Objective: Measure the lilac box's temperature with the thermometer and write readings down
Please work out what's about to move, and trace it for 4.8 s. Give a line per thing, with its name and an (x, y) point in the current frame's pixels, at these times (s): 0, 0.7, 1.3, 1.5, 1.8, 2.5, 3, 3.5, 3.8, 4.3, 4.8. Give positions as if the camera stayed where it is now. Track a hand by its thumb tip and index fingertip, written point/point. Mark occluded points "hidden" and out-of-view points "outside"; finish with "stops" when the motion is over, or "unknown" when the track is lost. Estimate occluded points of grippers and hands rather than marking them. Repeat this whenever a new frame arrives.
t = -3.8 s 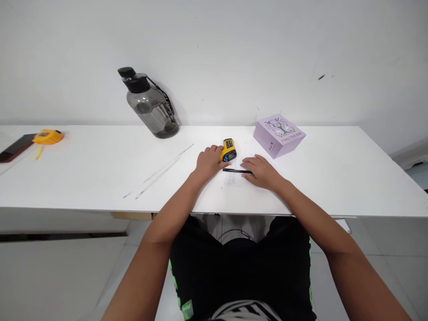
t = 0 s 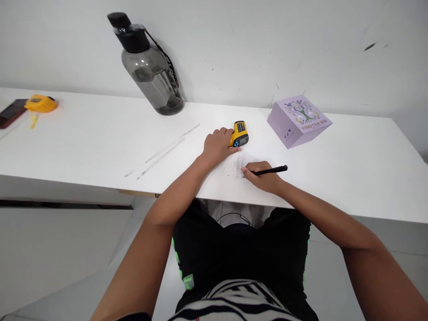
yellow infrared thermometer: (239, 135) (240, 135) (235, 131) (231, 128) (229, 127) (230, 128) (230, 126) (234, 122) (232, 117) (243, 132) (247, 135)
lilac box: (299, 121) (299, 121) (299, 121) (299, 121) (299, 121) (299, 121) (296, 120) (299, 120) (303, 113) (294, 110) (277, 118)
black pen: (266, 171) (269, 168) (285, 164) (282, 158) (278, 167) (250, 152) (250, 156) stops
left hand: (239, 148)/(234, 134) (240, 148)/(234, 133) (236, 144)/(229, 131) (232, 140)/(225, 128) (230, 138)/(222, 127) (231, 140)/(225, 127) (232, 138)/(226, 126) (236, 131)/(228, 121) (234, 128)/(224, 114) (237, 142)/(237, 123) (239, 143)/(239, 131)
right hand: (242, 168)/(254, 177) (243, 168)/(257, 176) (257, 148)/(260, 159) (254, 150)/(260, 161) (250, 157)/(251, 164) (267, 145)/(261, 137) (283, 136)/(324, 114) (294, 129)/(341, 119) (323, 119)/(314, 117) (330, 118)/(285, 121) (305, 123)/(272, 127)

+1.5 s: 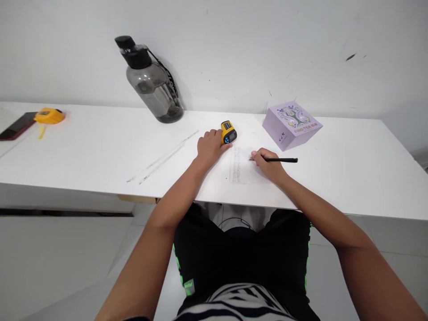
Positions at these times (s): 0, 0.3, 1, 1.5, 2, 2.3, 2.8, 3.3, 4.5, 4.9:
yellow infrared thermometer: (228, 133) (226, 132) (227, 133) (227, 132) (230, 127) (228, 123) (239, 136) (242, 139) (240, 136) (240, 136)
lilac box: (292, 126) (292, 126) (292, 126) (288, 124) (292, 124) (294, 117) (285, 115) (270, 122) (266, 120) (266, 122)
black pen: (274, 160) (270, 168) (245, 154) (244, 158) stops
left hand: (230, 144)/(222, 133) (227, 143)/(220, 132) (229, 145)/(222, 133) (229, 143)/(223, 132) (232, 136)/(224, 127) (230, 133)/(221, 121) (234, 146)/(233, 128) (235, 147)/(235, 136) (232, 147)/(235, 134) (232, 147)/(234, 133)
right hand: (249, 153)/(256, 163) (246, 159)/(248, 166) (262, 148)/(256, 141) (278, 139)/(314, 118) (287, 132)/(331, 122) (312, 122)/(305, 120) (316, 121)/(278, 125) (295, 126)/(266, 131) (290, 128)/(263, 132) (286, 129)/(263, 133)

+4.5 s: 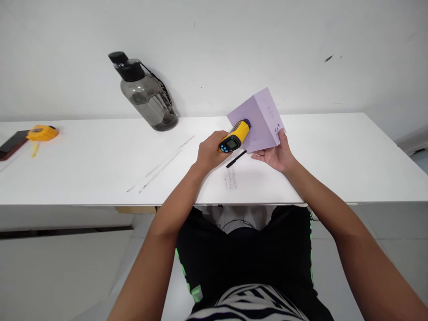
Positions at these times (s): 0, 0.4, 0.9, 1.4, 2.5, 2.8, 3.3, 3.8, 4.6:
yellow infrared thermometer: (235, 137) (234, 138) (230, 136) (230, 138) (231, 137) (230, 138) (231, 139) (222, 137) (216, 135)
lilac box: (257, 120) (257, 122) (256, 124) (256, 124) (257, 123) (257, 123) (264, 120) (287, 118) (284, 121)
left hand: (227, 148)/(229, 136) (228, 148)/(229, 134) (229, 147)/(227, 139) (228, 148)/(226, 140) (228, 148)/(227, 141) (227, 148)/(226, 141) (226, 150)/(226, 141) (224, 148)/(217, 141) (221, 146)/(211, 139)
right hand: (280, 126)/(256, 132) (276, 127)/(256, 133) (274, 128)/(256, 133) (272, 128)/(257, 133) (273, 128)/(257, 133) (273, 127)/(256, 133) (276, 129)/(269, 127) (277, 133)/(305, 118) (247, 152)/(242, 149)

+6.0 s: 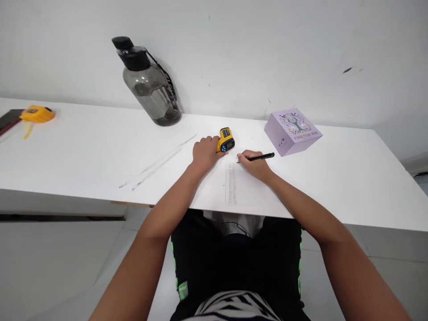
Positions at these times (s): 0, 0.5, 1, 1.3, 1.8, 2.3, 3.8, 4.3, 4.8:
yellow infrared thermometer: (225, 141) (226, 141) (226, 140) (226, 141) (225, 141) (226, 140) (224, 133) (218, 126) (216, 121)
lilac box: (292, 132) (292, 132) (292, 132) (292, 132) (292, 132) (292, 132) (292, 132) (288, 131) (282, 129)
black pen: (257, 158) (258, 158) (258, 157) (257, 157) (258, 157) (258, 157) (231, 168) stops
left hand: (226, 152)/(218, 143) (226, 152)/(218, 142) (226, 152)/(218, 142) (226, 152)/(218, 142) (226, 152)/(218, 142) (226, 152)/(218, 142) (222, 146)/(218, 133) (221, 138)/(214, 127) (221, 134)/(214, 127)
right hand: (237, 155)/(243, 163) (237, 156)/(243, 165) (238, 155)/(243, 164) (237, 156)/(243, 164) (238, 154)/(243, 164) (239, 154)/(245, 164) (241, 157)/(233, 151) (297, 127)/(305, 122) (285, 132)/(295, 125)

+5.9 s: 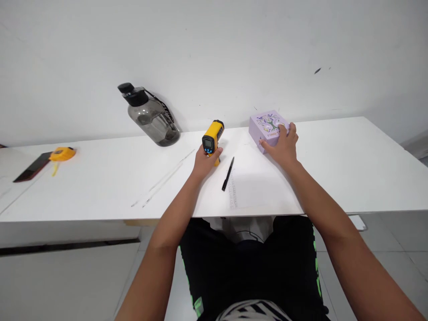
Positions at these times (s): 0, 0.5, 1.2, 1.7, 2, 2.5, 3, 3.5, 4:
yellow infrared thermometer: (213, 137) (209, 135) (216, 139) (218, 140) (220, 141) (221, 143) stops
lilac box: (268, 130) (268, 130) (267, 129) (253, 129) (251, 128) (247, 126) stops
left hand: (221, 148)/(216, 146) (220, 146)/(214, 142) (222, 148)/(219, 145) (226, 152)/(222, 149) (227, 153)/(225, 150) (229, 155)/(228, 148) stops
right hand: (260, 143)/(277, 126) (260, 142)/(277, 126) (267, 135)/(285, 121) (282, 126)/(257, 129) (278, 126)/(255, 129) (276, 127)/(256, 126) (275, 129)/(259, 125) stops

